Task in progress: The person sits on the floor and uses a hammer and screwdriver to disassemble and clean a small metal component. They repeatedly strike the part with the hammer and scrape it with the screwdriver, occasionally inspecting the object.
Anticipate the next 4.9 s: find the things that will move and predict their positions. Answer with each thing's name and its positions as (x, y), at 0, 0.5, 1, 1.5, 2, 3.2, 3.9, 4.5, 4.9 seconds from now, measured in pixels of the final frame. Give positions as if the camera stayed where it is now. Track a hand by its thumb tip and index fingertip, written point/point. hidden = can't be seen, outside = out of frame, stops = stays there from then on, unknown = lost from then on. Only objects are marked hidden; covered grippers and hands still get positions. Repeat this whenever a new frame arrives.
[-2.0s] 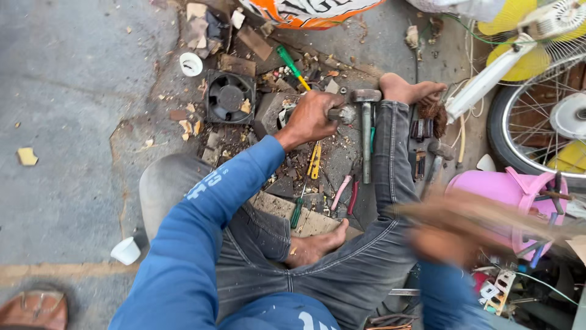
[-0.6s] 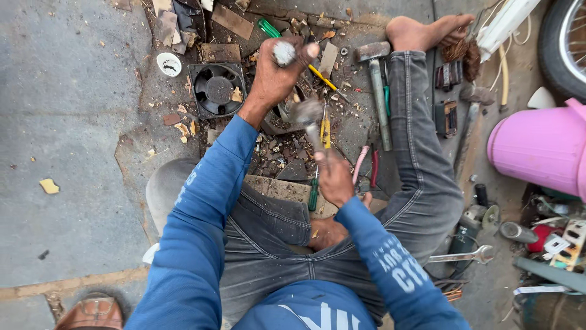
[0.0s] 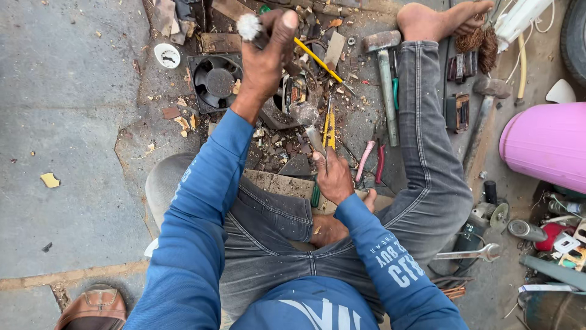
small sledge hammer with metal handle: (313, 136) (313, 138) (313, 136) (427, 78) (370, 136) (326, 141) (332, 137) (369, 109) (459, 32)
dark steel chisel: (257, 37) (284, 39) (308, 21) (322, 27) (303, 15) (266, 21) (258, 28) (294, 38) (311, 52)
left hand: (289, 27)/(294, 32) (309, 54)/(293, 50) (334, 17)/(326, 8) (347, 40)/(324, 47) (330, 23)/(307, 42) (285, 15)/(287, 43) (282, 19)/(282, 49) (315, 31)/(299, 56) (322, 55)/(319, 42)
right hand: (316, 154)/(323, 153) (313, 154)/(321, 155) (317, 154)/(321, 156) (425, 124)/(405, 135) (369, 172)/(363, 182) (328, 156)/(332, 167) (335, 152)/(338, 164) (371, 145)/(363, 152) (399, 104)/(402, 99)

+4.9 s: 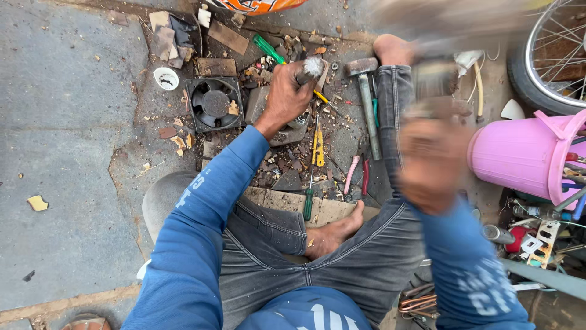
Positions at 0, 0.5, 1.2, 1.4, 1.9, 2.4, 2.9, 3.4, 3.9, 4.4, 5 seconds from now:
small sledge hammer with metal handle: (438, 64) (519, 147) (358, 108) (554, 105) (470, 106) (406, 128) (372, 118) (346, 129) (324, 149) (388, 142) (414, 150)
dark steel chisel: (305, 76) (313, 81) (299, 74) (313, 89) (311, 93) (310, 93) (307, 90) (306, 87) (306, 85) (298, 77) (287, 70)
left hand: (314, 79)/(312, 68) (314, 92)/(320, 83) (312, 75)/(302, 58) (317, 96)/(324, 77) (317, 98)/(328, 83) (319, 97)/(320, 77) (321, 89)/(321, 84) (316, 96)/(318, 75) (317, 91)/(319, 74) (319, 76)/(312, 80) (310, 66)/(303, 67)
right hand: (395, 119)/(394, 115) (493, 154)/(479, 129) (365, 154)/(360, 147) (489, 181)/(467, 171) (458, 182)/(437, 180) (402, 188)/(391, 185) (381, 168)/(373, 176) (346, 169)/(340, 181) (329, 173)/(332, 177) (359, 176)/(350, 173) (385, 171)/(370, 179)

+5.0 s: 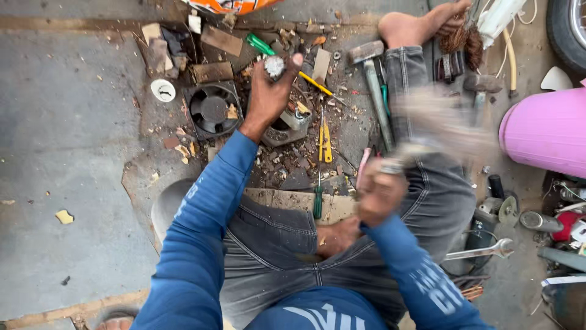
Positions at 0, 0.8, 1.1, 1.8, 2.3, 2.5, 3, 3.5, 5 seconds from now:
small sledge hammer with metal handle: (417, 145) (304, 158) (328, 159) (366, 174) (341, 175) (308, 154) (314, 163) (332, 171) (330, 187)
dark steel chisel: (274, 71) (265, 76) (255, 63) (253, 65) (249, 64) (252, 65) (262, 74) (249, 81) (302, 124)
left hand: (297, 64)/(292, 66) (291, 58)/(289, 68) (280, 51)/(281, 55) (275, 50)/(278, 69) (268, 48)/(275, 65) (272, 46)/(277, 58) (265, 43)/(272, 54) (220, 31)/(226, 49) (315, 84)/(307, 92)
right hand: (386, 170)/(371, 179) (320, 182)/(330, 179) (335, 198)/(340, 192) (346, 192)/(352, 174) (349, 197)/(348, 184) (324, 175)/(329, 171) (330, 186)/(332, 183) (336, 182)/(329, 197) (308, 165)/(308, 144)

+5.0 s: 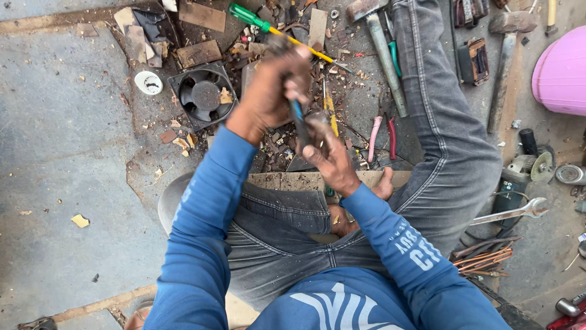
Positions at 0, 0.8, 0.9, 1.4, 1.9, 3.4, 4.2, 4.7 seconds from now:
dark steel chisel: (295, 105) (357, 117) (354, 117) hidden hidden (339, 110) stops
small metal-cased component with copper winding: hidden (321, 98) (333, 99) (349, 109) (336, 109) (320, 133) (310, 133) (312, 134)
left hand: (303, 57)/(296, 68) (311, 109)/(299, 82) (320, 114)/(310, 88) (302, 107)/(294, 77) (257, 72)/(256, 70) (293, 115)/(307, 82) (298, 147)/(314, 99) (299, 145)/(314, 101)
right hand: (307, 150)/(306, 125) (359, 144)/(367, 139) (357, 141)/(371, 131) (336, 121)/(346, 109) (336, 129)/(354, 111) (337, 133)/(313, 129) (339, 122)/(309, 149) (340, 122)/(308, 151)

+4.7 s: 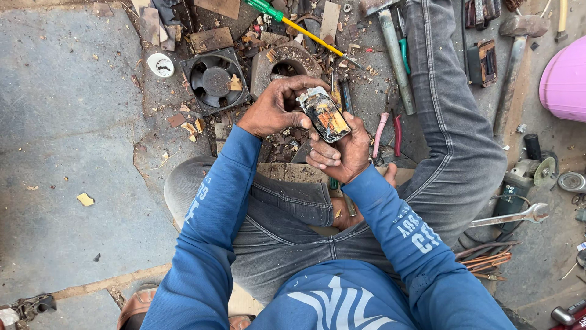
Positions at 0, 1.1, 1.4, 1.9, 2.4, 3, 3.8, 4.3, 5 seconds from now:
small metal-cased component with copper winding: (324, 115) (321, 106) (319, 98) (318, 102) (318, 102) (323, 96) (289, 77) (284, 74) (268, 73)
screwdriver with dark green handle and yellow shaft: (332, 180) (332, 180) (332, 180) (332, 180) (332, 180) (332, 180) (332, 180) (332, 180) (362, 118)
left hand: (309, 129)/(326, 88) (303, 114)/(324, 75) (305, 106)/(318, 67) (302, 113)/(310, 78) (304, 116)/(314, 76) (307, 111)/(319, 68) (265, 58)/(298, 52) (252, 58)/(286, 51) (231, 56)/(279, 54)
right hand: (350, 110)/(317, 137) (357, 110)/(310, 120) (357, 109)/(310, 121) (358, 110)/(316, 134) (359, 109)/(317, 128) (364, 109)/(322, 112) (346, 151)/(345, 144) (335, 150)/(334, 145) (362, 159)/(359, 152)

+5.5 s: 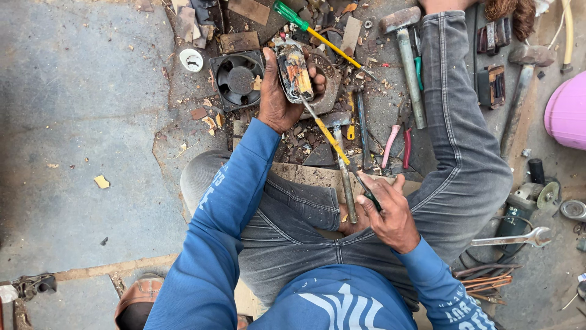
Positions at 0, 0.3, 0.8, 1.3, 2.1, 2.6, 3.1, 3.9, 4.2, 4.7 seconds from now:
small metal-cased component with copper winding: (294, 72) (295, 73) (295, 77) (295, 78) (291, 83) (288, 75) (283, 77) (286, 80) (285, 83) (290, 90)
screwdriver with dark green handle and yellow shaft: (341, 154) (342, 151) (333, 154) (333, 155) (314, 165) (327, 150) (348, 157) (351, 160) (346, 164) (343, 159)
left hand: (261, 54)/(307, 55) (263, 52)/(304, 61) (263, 53)/(303, 58) (273, 59)/(300, 63) (257, 58)/(296, 64) (253, 54)/(290, 55) (246, 53)/(288, 58) (254, 57)/(286, 53) (254, 61)/(288, 64) (265, 67)/(295, 72)
right hand: (358, 198)/(361, 173) (368, 197)/(368, 170) (357, 205)/(352, 177) (358, 207)/(352, 179) (329, 218)/(328, 187) (347, 201)/(343, 166) (375, 207)/(368, 176) (382, 207)/(369, 179) (370, 211)/(364, 183) (370, 206)/(363, 179)

